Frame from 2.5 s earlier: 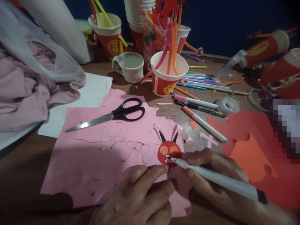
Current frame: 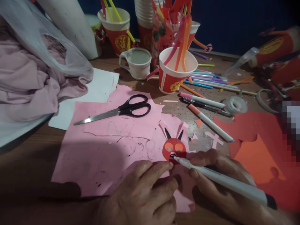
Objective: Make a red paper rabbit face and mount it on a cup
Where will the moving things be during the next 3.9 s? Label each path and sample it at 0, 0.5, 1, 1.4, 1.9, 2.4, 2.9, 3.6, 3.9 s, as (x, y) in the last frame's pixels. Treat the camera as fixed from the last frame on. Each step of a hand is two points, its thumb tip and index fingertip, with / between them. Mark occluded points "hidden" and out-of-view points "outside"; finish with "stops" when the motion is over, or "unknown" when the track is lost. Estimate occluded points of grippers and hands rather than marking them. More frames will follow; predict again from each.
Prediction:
white marker with black tip: (223, 180) (223, 182) (223, 181) (223, 180) (223, 179) (242, 174) (233, 179) stops
right hand: (191, 177)/(181, 170) (189, 173)/(180, 157) (192, 166)/(184, 169) (192, 167)/(185, 168) (194, 169)/(189, 171) (206, 162)/(207, 163) (198, 163)/(201, 169) (200, 165)/(202, 172) (199, 165)/(201, 167)

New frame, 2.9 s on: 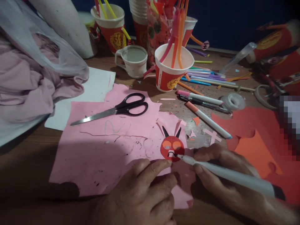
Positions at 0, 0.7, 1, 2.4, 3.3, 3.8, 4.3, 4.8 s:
white marker with black tip: (230, 175) (230, 177) (230, 175) (231, 176) (225, 172) (225, 173) (225, 174) (223, 174)
right hand: (196, 160)/(198, 166) (197, 162)/(199, 168) (197, 162)/(198, 164) (196, 162)/(199, 169) (193, 161)/(193, 163) (192, 160)/(192, 163) stops

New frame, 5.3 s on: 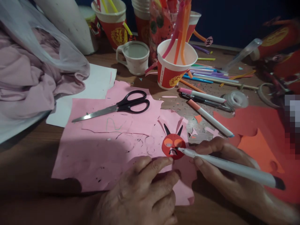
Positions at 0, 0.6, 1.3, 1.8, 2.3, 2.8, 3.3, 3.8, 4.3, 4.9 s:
white marker with black tip: (230, 167) (223, 168) (224, 169) (227, 168) (232, 168) (225, 170) (221, 171) (245, 143) (255, 144) (229, 170)
right hand: (198, 154)/(198, 158) (193, 157)/(192, 155) (194, 158)/(194, 157) (196, 154)/(196, 158) (199, 154)/(198, 158) (194, 156)/(192, 156) (191, 159)/(190, 158) (213, 138)/(217, 135) (215, 138)/(221, 141) (194, 161)/(194, 162)

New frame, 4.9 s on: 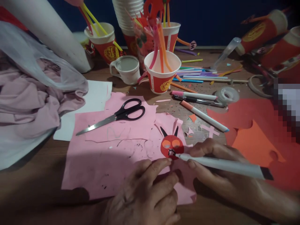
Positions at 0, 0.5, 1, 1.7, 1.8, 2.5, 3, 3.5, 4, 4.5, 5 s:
white marker with black tip: (224, 164) (220, 163) (219, 163) (220, 164) (219, 164) (221, 164) (221, 162) (227, 156) outside (260, 131) (258, 137)
left hand: (179, 206)/(173, 194) (181, 210)/(173, 197) (182, 209)/(173, 198) (181, 208)/(173, 197) (182, 209)/(173, 197) (182, 209)/(173, 197) (181, 209)/(173, 197) (181, 211)/(173, 197) (184, 203)/(171, 194) (182, 211)/(172, 196) (184, 218)/(174, 203)
right hand: (192, 159)/(191, 160) (187, 158)/(188, 157) (187, 157)/(190, 157) (186, 158)/(188, 160) (186, 157)/(188, 158) (187, 157)/(188, 157) (187, 157)/(188, 157) (192, 153)/(196, 155) (251, 115)/(254, 112) (224, 124)/(219, 120) (220, 130)/(218, 127)

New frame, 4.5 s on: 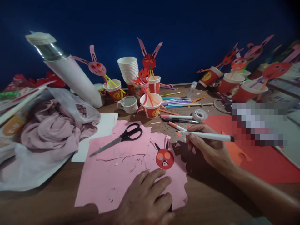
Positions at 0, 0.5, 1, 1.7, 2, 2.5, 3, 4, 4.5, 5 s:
white marker with black tip: (208, 136) (206, 139) (225, 125) (217, 138) (213, 138) (192, 157) (188, 168) (186, 168) (187, 171) (188, 173)
black marker cap: hidden (169, 210) (129, 149) (129, 150) (130, 151) (130, 161) (134, 173) hidden hidden hidden
left hand: (175, 210)/(168, 200) (177, 214)/(169, 204) (134, 147)/(140, 147) (133, 150)/(140, 148) (135, 151)/(141, 150) (140, 164)/(145, 162) (147, 166)/(155, 159) (160, 166)/(159, 164) (158, 164)/(158, 164) (157, 162)/(155, 163)
right hand: (189, 134)/(189, 133) (188, 138)/(188, 137) (213, 120)/(209, 116) (201, 135)/(200, 138) (200, 135)/(194, 129) (182, 163)/(177, 162) (184, 175)/(176, 174) (185, 175)/(177, 174) (189, 176)/(180, 176) (187, 176)/(185, 180)

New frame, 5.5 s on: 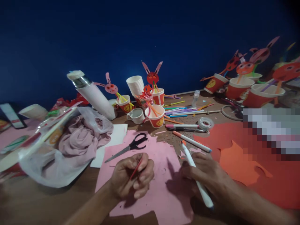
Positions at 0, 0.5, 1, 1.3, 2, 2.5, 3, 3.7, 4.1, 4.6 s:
white marker with black tip: (195, 173) (195, 174) (197, 160) (186, 149) (183, 152) (189, 145) (188, 147) (182, 151) (187, 143) (187, 143)
red paper rabbit face: (137, 168) (131, 169) (155, 155) (156, 156) (159, 162) (165, 154) (164, 156) (158, 162) (165, 151) (166, 149)
black marker cap: hidden (142, 172) (142, 170) (142, 169) (142, 166) (138, 159) (138, 160) (138, 168) (125, 155) hidden
left hand: (142, 161)/(138, 170) (140, 161)/(136, 174) (147, 157)/(144, 163) (149, 159)/(146, 165) (154, 164)/(154, 168) (144, 157)/(148, 163) (147, 161)/(149, 162) (155, 165)/(152, 171) (136, 153)/(138, 150) (131, 149)/(136, 149)
right hand: (192, 184)/(184, 180) (194, 185)/(182, 176) (186, 163)/(181, 160) (172, 152)/(174, 148) (169, 156)/(172, 153) (173, 147)/(178, 144) (173, 151)/(176, 145) (169, 155)/(170, 148) (174, 146)/(175, 141) (176, 144)/(176, 140)

